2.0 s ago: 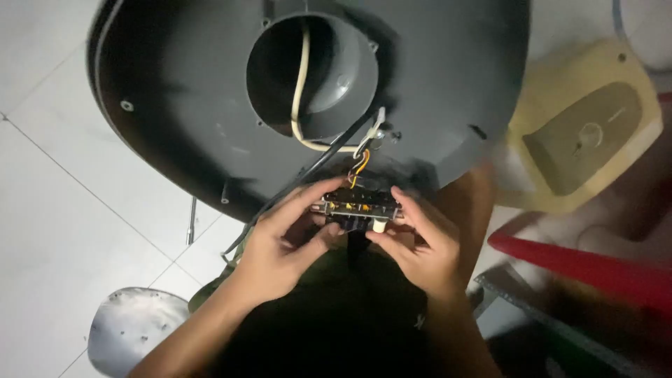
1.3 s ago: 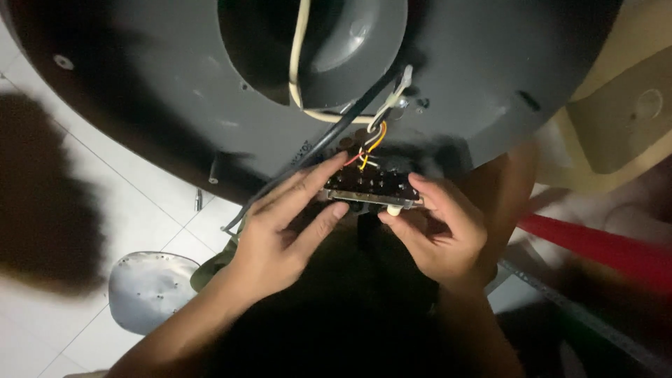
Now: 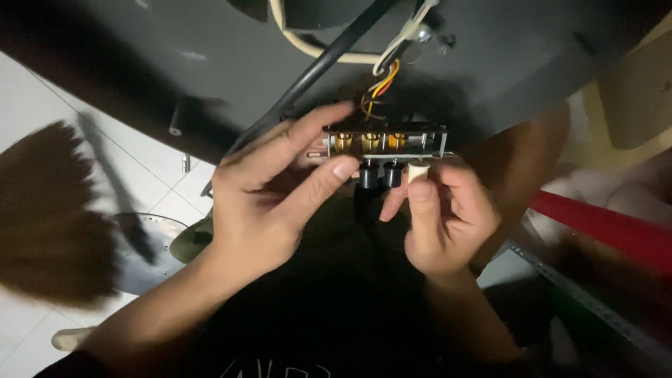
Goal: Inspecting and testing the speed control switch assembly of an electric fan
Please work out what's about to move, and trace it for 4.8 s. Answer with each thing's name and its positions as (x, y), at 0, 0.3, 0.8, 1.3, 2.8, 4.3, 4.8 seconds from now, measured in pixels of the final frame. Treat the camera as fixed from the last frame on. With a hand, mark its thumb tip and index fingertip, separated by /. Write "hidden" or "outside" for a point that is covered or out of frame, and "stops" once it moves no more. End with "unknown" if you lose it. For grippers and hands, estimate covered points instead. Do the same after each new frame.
push-button fan speed switch assembly: (384, 145) (385, 147) (375, 151) (377, 148) (386, 154) (371, 149) (369, 152)
left hand: (351, 168)/(342, 107) (346, 168)/(339, 105) (337, 169)/(332, 104) (338, 170)/(332, 104) (354, 186)/(352, 151) (333, 168)/(331, 102) (328, 170)/(328, 105)
right hand: (419, 183)/(409, 178) (409, 186)/(466, 157) (392, 175)/(431, 132) (397, 180)/(433, 127) (420, 164)/(407, 172) (392, 168)/(427, 129) (390, 178)/(426, 130)

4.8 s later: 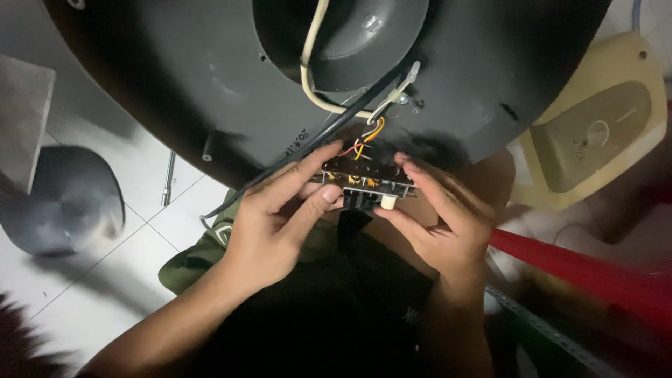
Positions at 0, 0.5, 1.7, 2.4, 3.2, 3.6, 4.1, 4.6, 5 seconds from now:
left hand: (334, 194)/(335, 145) (334, 192)/(334, 144) (361, 216)/(332, 147) (359, 215)/(332, 140) (357, 217)/(333, 144) (353, 218)/(338, 150) (349, 214)/(335, 146) stops

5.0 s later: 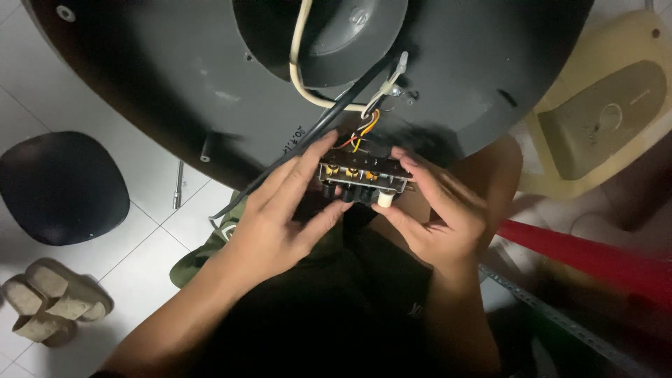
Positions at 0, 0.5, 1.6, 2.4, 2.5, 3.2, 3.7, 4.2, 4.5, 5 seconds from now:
left hand: (347, 207)/(329, 139) (348, 208)/(337, 150) (348, 214)/(335, 146) (348, 210)/(334, 141) (349, 212)/(334, 141) (362, 205)/(331, 145) (360, 210)/(329, 135) (362, 216)/(329, 134) (358, 212)/(327, 135) (327, 187)/(324, 137)

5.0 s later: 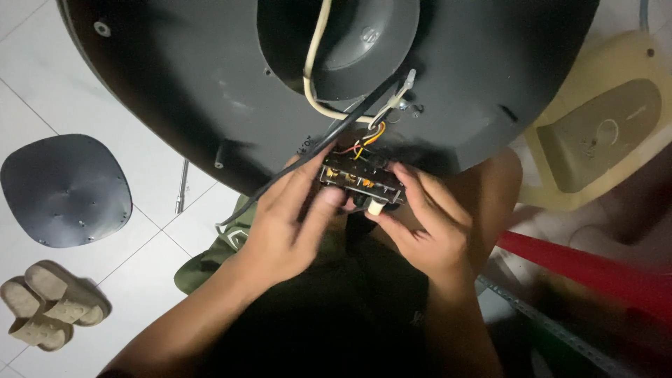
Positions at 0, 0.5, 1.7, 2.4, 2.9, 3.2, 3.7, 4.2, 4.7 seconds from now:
push-button fan speed switch assembly: (360, 182) (373, 182) (374, 178) (369, 182) (380, 180) (381, 182) (387, 180) stops
left hand: (333, 193)/(331, 145) (336, 181)/(345, 151) (332, 183)/(337, 141) (328, 182)/(333, 140) (336, 185)/(338, 143) (338, 189)/(339, 148) (328, 186)/(337, 148) (320, 181)/(336, 143) (323, 177)/(340, 147)
right hand: (371, 205)/(398, 168) (381, 208)/(413, 171) (378, 199)/(413, 162) (434, 183)/(427, 174) (429, 188)/(422, 188) (428, 187)/(413, 186) (436, 192)/(433, 200) (439, 195)/(437, 184) (448, 186)/(438, 168)

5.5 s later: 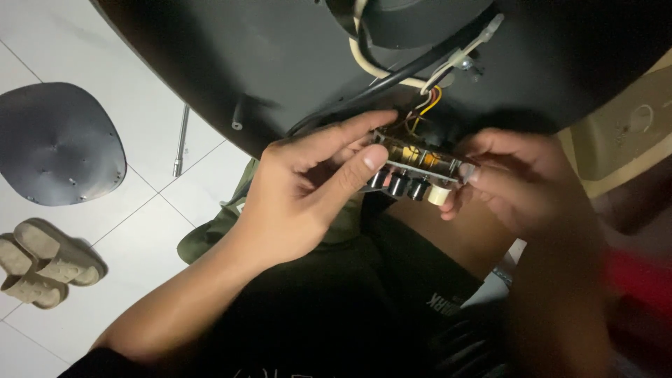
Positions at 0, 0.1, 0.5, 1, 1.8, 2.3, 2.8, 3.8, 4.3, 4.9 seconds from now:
push-button fan speed switch assembly: (419, 161) (419, 162) (406, 164) (402, 161) (399, 159) (398, 159) (399, 160) (400, 157) (401, 156) (407, 160)
left hand: (377, 158)/(391, 115) (378, 161)/(391, 115) (381, 184)/(372, 118) (375, 178)/(353, 142) (369, 173)/(343, 142) (368, 177)/(334, 132) (368, 171)/(344, 143) (371, 177)/(351, 132) (371, 175)/(352, 133) (375, 182)/(360, 138)
right hand: (461, 173)/(448, 170) (460, 176)/(448, 172) (454, 177)/(444, 170) (434, 203)/(444, 155) (419, 194)/(437, 160) (421, 194)/(441, 159) (419, 193)/(437, 163) (395, 185)/(449, 157) (394, 198)/(447, 153) (387, 186)/(453, 146)

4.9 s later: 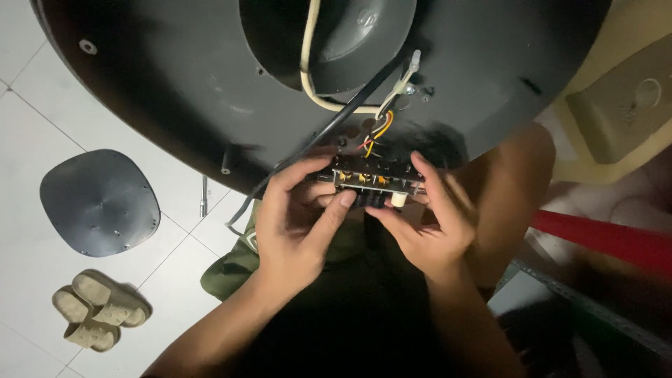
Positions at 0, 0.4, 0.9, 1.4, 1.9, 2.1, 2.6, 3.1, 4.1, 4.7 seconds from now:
left hand: (347, 201)/(326, 166) (346, 201)/(326, 166) (344, 198)/(326, 167) (344, 198)/(325, 167) (343, 197)/(325, 166) (343, 198)/(327, 165) (343, 197)/(326, 164) (338, 195)/(322, 163) (336, 192)/(321, 161) (348, 202)/(327, 169)
right hand: (366, 202)/(417, 159) (370, 207)/(417, 158) (380, 199)/(414, 162) (379, 203)/(413, 165) (383, 204)/(412, 165) (382, 200)/(414, 166) (382, 201)/(412, 167) (388, 211)/(420, 182) (425, 196)/(416, 176) (437, 190)/(422, 178)

